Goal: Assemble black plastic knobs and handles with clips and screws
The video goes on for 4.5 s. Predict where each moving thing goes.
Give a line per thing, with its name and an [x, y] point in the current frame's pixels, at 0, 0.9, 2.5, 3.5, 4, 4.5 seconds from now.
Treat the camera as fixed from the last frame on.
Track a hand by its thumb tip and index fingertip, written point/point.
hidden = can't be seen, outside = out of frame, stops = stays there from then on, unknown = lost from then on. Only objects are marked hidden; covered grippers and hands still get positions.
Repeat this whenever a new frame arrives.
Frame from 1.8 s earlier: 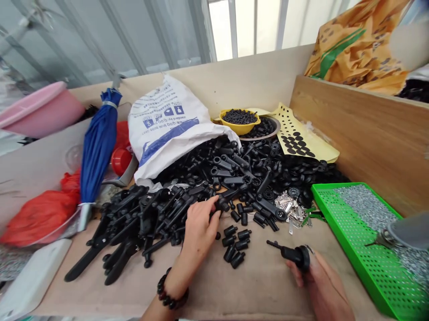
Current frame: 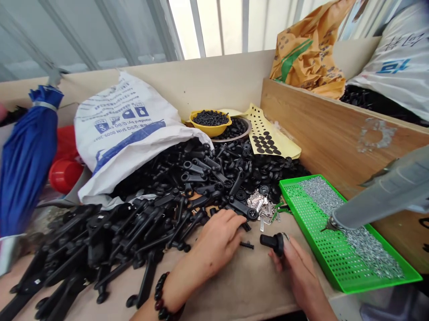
black knob with shaft: [273, 243] [247, 247] hidden hidden [288, 242] [290, 243]
black crank handle with fitted knob: hidden hidden [203, 218] [235, 234] [255, 244] [253, 263]
left hand: [241, 234]/[249, 225] [245, 252]/[248, 247] [198, 228]/[200, 213] unknown
right hand: [281, 239]/[274, 255] [262, 230]/[264, 236] unknown

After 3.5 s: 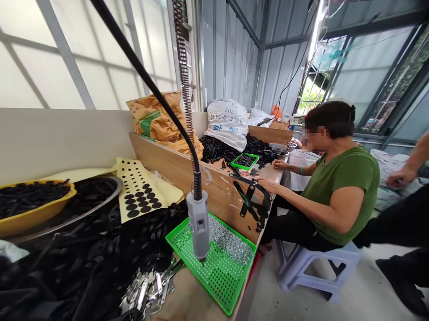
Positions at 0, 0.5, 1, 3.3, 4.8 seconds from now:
black knob with shaft: hidden outside outside outside [175, 315]

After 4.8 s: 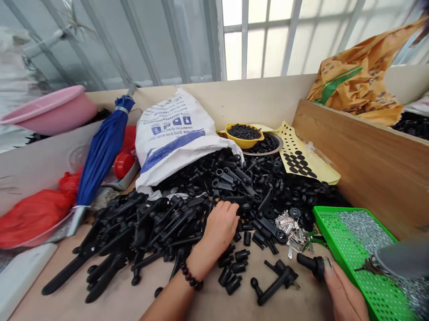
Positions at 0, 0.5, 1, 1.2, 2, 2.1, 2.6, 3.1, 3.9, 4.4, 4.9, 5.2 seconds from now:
black knob with shaft: [313, 265] [319, 269] [339, 261] [348, 269] [335, 265] [333, 265] [322, 277] [322, 276] [314, 275] [313, 273] [311, 274] [303, 269]
black lever handle with ring end: hidden [246, 208] [316, 302] [314, 300] outside [306, 303] [300, 294] [303, 294] [300, 289] [299, 288] [297, 290] [289, 288]
left hand: [235, 214]/[238, 211] [247, 215]/[249, 214] [326, 314]/[323, 301] outside/[329, 300] outside [312, 316]/[325, 308] [309, 301]/[312, 267] [314, 303]/[308, 259] [306, 296]/[312, 266] [305, 294]/[311, 265] [303, 291]/[307, 264] [297, 282]/[298, 259]
right hand: [324, 276]/[317, 260] [330, 265]/[313, 260] [350, 256]/[333, 268] [355, 261]/[341, 272] unknown

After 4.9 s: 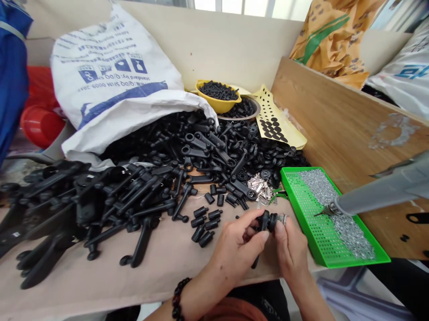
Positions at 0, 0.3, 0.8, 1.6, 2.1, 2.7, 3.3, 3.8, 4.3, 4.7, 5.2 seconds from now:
black knob with shaft: [273, 222] [267, 219] [274, 222] [271, 224] [269, 227] [276, 242] [246, 230] [225, 226] [194, 239] [170, 246] [175, 234]
black crank handle with fitted knob: [252, 226] [252, 226] [252, 226] [252, 226] [252, 226] [252, 226] [252, 226] [239, 224] [209, 220] [173, 212] [159, 216]
black lever handle with ring end: [260, 235] [254, 235] [262, 227] [259, 228] [258, 230] [264, 247] [233, 233] [216, 231] [182, 245] [153, 258] [161, 246]
left hand: [265, 235]/[270, 215] [261, 229]/[264, 212] [264, 234]/[267, 212] [262, 233]/[266, 214] [263, 237]/[266, 215] [269, 252]/[276, 236] [243, 238]/[244, 223] [225, 231]/[225, 218] [188, 242]/[193, 224] [161, 255]/[170, 236] [168, 243]/[174, 227]
right hand: [277, 224]/[276, 238] [272, 220]/[273, 236] [278, 215]/[271, 233] [274, 217]/[271, 239] [274, 226]/[272, 242] [283, 228]/[284, 248] [270, 230]/[268, 227] [258, 227]/[253, 218] [231, 201]/[229, 201] [193, 193]/[190, 189] [184, 195]/[188, 206]

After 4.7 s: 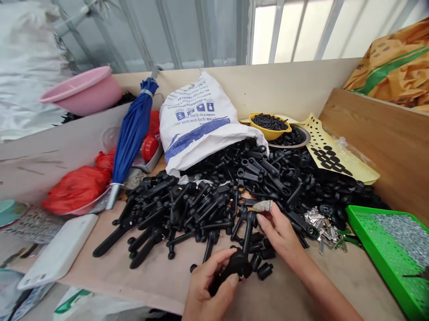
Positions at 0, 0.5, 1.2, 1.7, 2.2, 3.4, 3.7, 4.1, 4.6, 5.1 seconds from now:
black knob with shaft: [241, 265] [238, 254] [239, 248] [249, 252] [363, 277] [402, 270] [399, 268] [400, 269] [403, 269] [404, 269]
black crank handle with fitted knob: [249, 232] [232, 232] [232, 228] [232, 228] hidden hidden hidden hidden hidden hidden
black lever handle with ring end: [228, 273] [227, 262] [228, 258] [241, 264] [346, 287] [379, 273] [377, 271] [378, 272] [380, 271] [382, 271]
grey electric screwdriver: [424, 275] [424, 275] [424, 275] [424, 275] [424, 275] outside outside outside hidden hidden
left hand: [237, 272]/[237, 255] [234, 262]/[235, 246] [233, 256]/[234, 242] [250, 255]/[247, 242] [370, 280]/[357, 271] [407, 275]/[405, 279] [407, 273]/[402, 275] [403, 274]/[404, 278] [407, 274]/[403, 278] [408, 274]/[406, 280]
right hand: [258, 216]/[253, 211] [248, 216]/[253, 228] [255, 221]/[251, 226] [289, 239]/[276, 231] unknown

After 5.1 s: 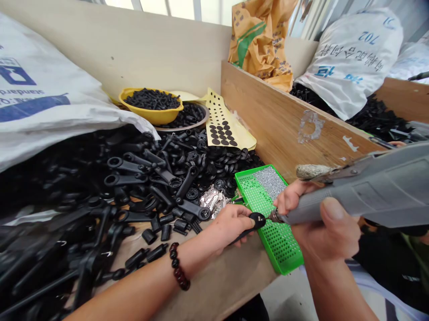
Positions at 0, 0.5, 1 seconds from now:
black knob with shaft: [258, 219] [259, 221] [268, 244]
black lever handle with ring end: [246, 230] [248, 231] [259, 247]
grey electric screwdriver: [369, 191] [385, 203] hidden
left hand: [258, 224]/[260, 227] [258, 227]/[261, 229] [272, 250]/[273, 250]
right hand: [324, 201]/[300, 206] [315, 223]/[293, 225] [377, 216]/[337, 212]

